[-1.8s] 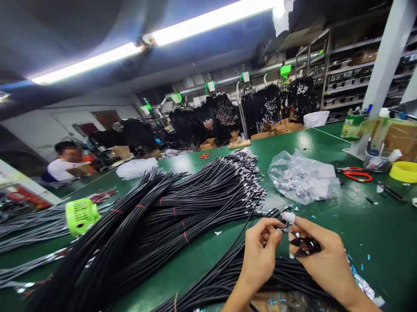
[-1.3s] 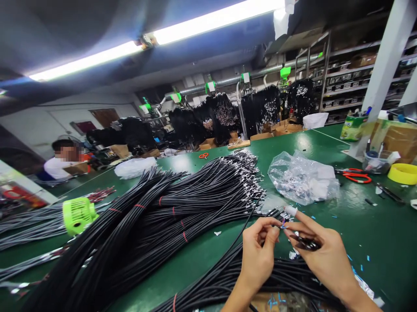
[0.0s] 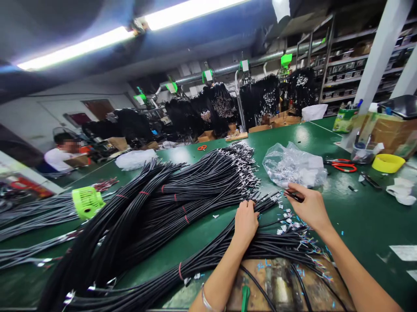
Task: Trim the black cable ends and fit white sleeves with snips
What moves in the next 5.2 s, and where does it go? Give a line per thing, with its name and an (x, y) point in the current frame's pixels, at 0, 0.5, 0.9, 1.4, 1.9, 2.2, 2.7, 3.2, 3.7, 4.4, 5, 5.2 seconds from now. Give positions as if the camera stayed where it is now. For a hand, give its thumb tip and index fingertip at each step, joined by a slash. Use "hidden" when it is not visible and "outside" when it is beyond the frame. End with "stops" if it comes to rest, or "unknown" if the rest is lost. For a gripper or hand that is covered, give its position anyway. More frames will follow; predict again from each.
black thread snips: (294, 196) (293, 197) (293, 203) (286, 212) (287, 211) (283, 212) (283, 205) (286, 207) (290, 207) (294, 205) (296, 206) (291, 211)
black cable with stripped end: (254, 205) (270, 191) (270, 199) (264, 200) (263, 197) (261, 197) (261, 198) (264, 200) (265, 199) (268, 207) (270, 206) (263, 200)
left hand: (257, 213)/(259, 208) (273, 193)/(276, 188) (270, 204)/(278, 199) (263, 200)/(269, 204) (262, 198)/(268, 209) (263, 196)/(267, 203) (263, 196)/(267, 202) (266, 202)/(267, 199) (264, 201)/(269, 199) (272, 201)/(269, 221) (279, 203)/(274, 214) (270, 197)/(269, 206)
right hand: (287, 194)/(284, 185) (286, 196)/(281, 189) (280, 199)/(276, 195) (277, 207)/(271, 201) (278, 205)/(272, 197) (274, 206)/(269, 196) (270, 203)/(268, 198) (273, 203)/(270, 199) (274, 203)/(271, 199) (276, 203)/(277, 212) (280, 203)/(281, 210) (279, 206)/(279, 211)

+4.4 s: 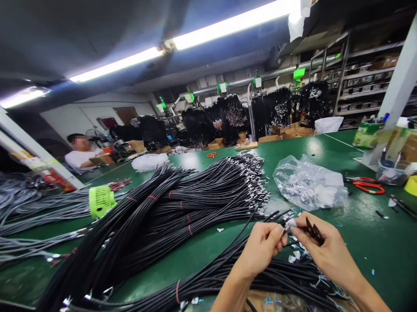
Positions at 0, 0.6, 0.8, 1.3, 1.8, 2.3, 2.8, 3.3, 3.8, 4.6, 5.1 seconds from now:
black thread snips: (315, 232) (316, 234) (309, 239) (314, 235) (321, 236) (306, 238) (298, 237) (313, 221) (303, 233) (306, 234) (308, 232)
black cable with stripped end: (282, 231) (284, 230) (276, 221) (286, 229) (289, 231) (281, 227) (279, 229) (277, 222) (274, 221) (277, 222) (278, 225)
left hand: (288, 225)/(283, 249) (296, 228)/(288, 240) (285, 219)/(282, 229) (295, 226)/(291, 241) (290, 229)/(289, 240) (282, 237)/(287, 241) (278, 230)/(288, 230) (276, 219)/(282, 238) (275, 214)/(274, 236) (277, 216)/(273, 238) (279, 221)/(285, 231)
right hand: (292, 227)/(292, 238) (296, 227)/(297, 236) (294, 231)/(294, 237) (296, 226)/(293, 216) (297, 229)/(299, 223) (290, 231)/(290, 227) (290, 228)/(286, 235) (294, 217)/(295, 226) (286, 227)/(279, 227) (288, 226)/(284, 221) (290, 225)/(289, 226)

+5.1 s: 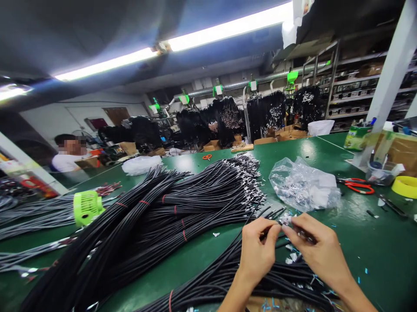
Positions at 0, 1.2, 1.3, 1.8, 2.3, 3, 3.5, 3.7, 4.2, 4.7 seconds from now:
black thread snips: (304, 234) (296, 234) (295, 233) (298, 226) (301, 228) (306, 231) (310, 235) (310, 224) (302, 235) (303, 238)
black cable with stripped end: (275, 227) (276, 232) (275, 230) (276, 231) (281, 236) (279, 228) (281, 229) (280, 230) (271, 224) (271, 228)
left hand: (276, 223)/(282, 234) (278, 233)/(280, 239) (280, 232)/(282, 238) (277, 234)/(279, 239) (281, 234)/(280, 241) (280, 226)/(284, 242) (285, 229)/(284, 248) (285, 233)/(291, 225) (267, 232)/(283, 239) (269, 234)/(287, 237)
right hand: (287, 228)/(286, 228) (284, 225)/(287, 236) (284, 225)/(287, 235) (284, 225)/(291, 240) unknown

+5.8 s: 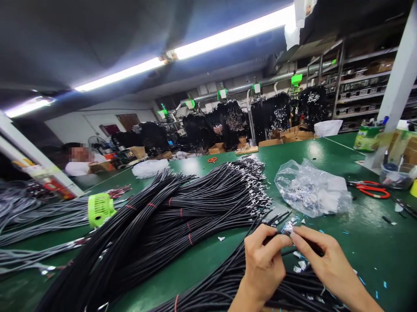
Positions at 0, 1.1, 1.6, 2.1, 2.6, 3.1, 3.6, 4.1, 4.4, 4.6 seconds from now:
black thread snips: (312, 246) (314, 245) (312, 229) (305, 228) (317, 234) (316, 239) (319, 239) (319, 239) (314, 235) (312, 234)
black cable with stripped end: (277, 234) (278, 232) (284, 236) (282, 236) (282, 233) (284, 235) stops
left hand: (275, 240)/(293, 244) (278, 226)/(274, 252) (286, 236)/(291, 252) (289, 231)/(286, 255) (284, 227)/(280, 252) (287, 231)/(284, 256) (286, 232)/(287, 256) (287, 231)/(289, 256) (287, 233)/(290, 255) (288, 235)/(291, 255)
right hand: (291, 237)/(282, 228) (294, 235)/(287, 231) (293, 231)/(299, 244) (292, 229)/(296, 244) (301, 225)/(304, 235) (296, 232)/(304, 245) (295, 233)/(294, 225) (297, 232)/(294, 222) (295, 233)/(293, 225) (294, 232)/(291, 227)

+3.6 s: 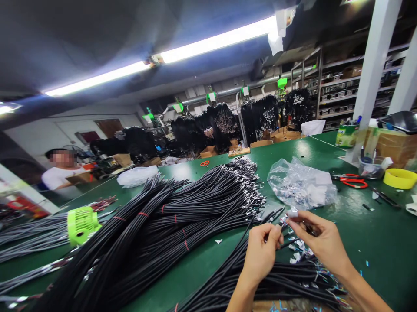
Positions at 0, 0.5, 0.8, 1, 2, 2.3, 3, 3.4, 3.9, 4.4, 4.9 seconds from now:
black thread snips: (309, 228) (309, 228) (304, 225) (303, 224) (308, 239) (313, 231) (310, 231) (311, 233) (310, 239) (301, 226) (306, 237)
black cable with stripped end: (279, 227) (278, 226) (279, 226) (280, 226) (278, 227) (283, 234) (279, 227) (277, 226) (280, 235) (271, 227) (272, 227)
left hand: (280, 224)/(282, 247) (281, 224)/(284, 246) (281, 226)/(285, 245) (282, 227)/(286, 245) (281, 229)/(283, 236) (286, 236)/(289, 243) (284, 225)/(285, 242) (284, 225)/(285, 239) (283, 239)/(279, 244) (270, 229)/(272, 237) (269, 231)/(273, 238)
right hand: (288, 225)/(287, 218) (289, 223)/(287, 215) (288, 224)/(286, 218) (287, 224)/(285, 220) (291, 232)/(288, 223) (292, 228)/(291, 228) (289, 228)/(286, 220) (289, 229)/(286, 219) (299, 240)/(286, 236) (291, 226)/(287, 214) (287, 232)/(278, 224)

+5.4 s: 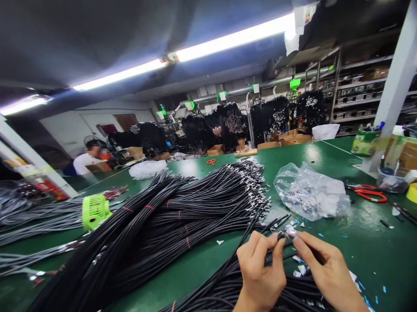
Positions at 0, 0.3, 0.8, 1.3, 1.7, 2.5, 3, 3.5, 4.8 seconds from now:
black thread snips: (315, 253) (316, 255) (316, 247) (319, 237) (308, 228) (326, 243) (319, 251) (321, 245) (316, 245)
black cable with stripped end: (279, 236) (277, 237) (280, 236) (288, 239) (283, 235) (283, 237) (286, 238) stops
left hand: (275, 242)/(282, 245) (271, 235)/(279, 255) (281, 229)/(285, 254) (287, 239)/(290, 251) (285, 236)/(288, 241) (287, 235)/(290, 255) (288, 239)/(290, 249) (289, 241)/(291, 250) (287, 244)/(289, 253)
right hand: (291, 245)/(283, 235) (293, 246)/(286, 237) (293, 242)/(294, 237) (296, 241)/(301, 247) (294, 234)/(297, 242) (303, 234)/(304, 219) (301, 242)/(297, 227) (303, 236)/(301, 224) (297, 236)/(298, 223)

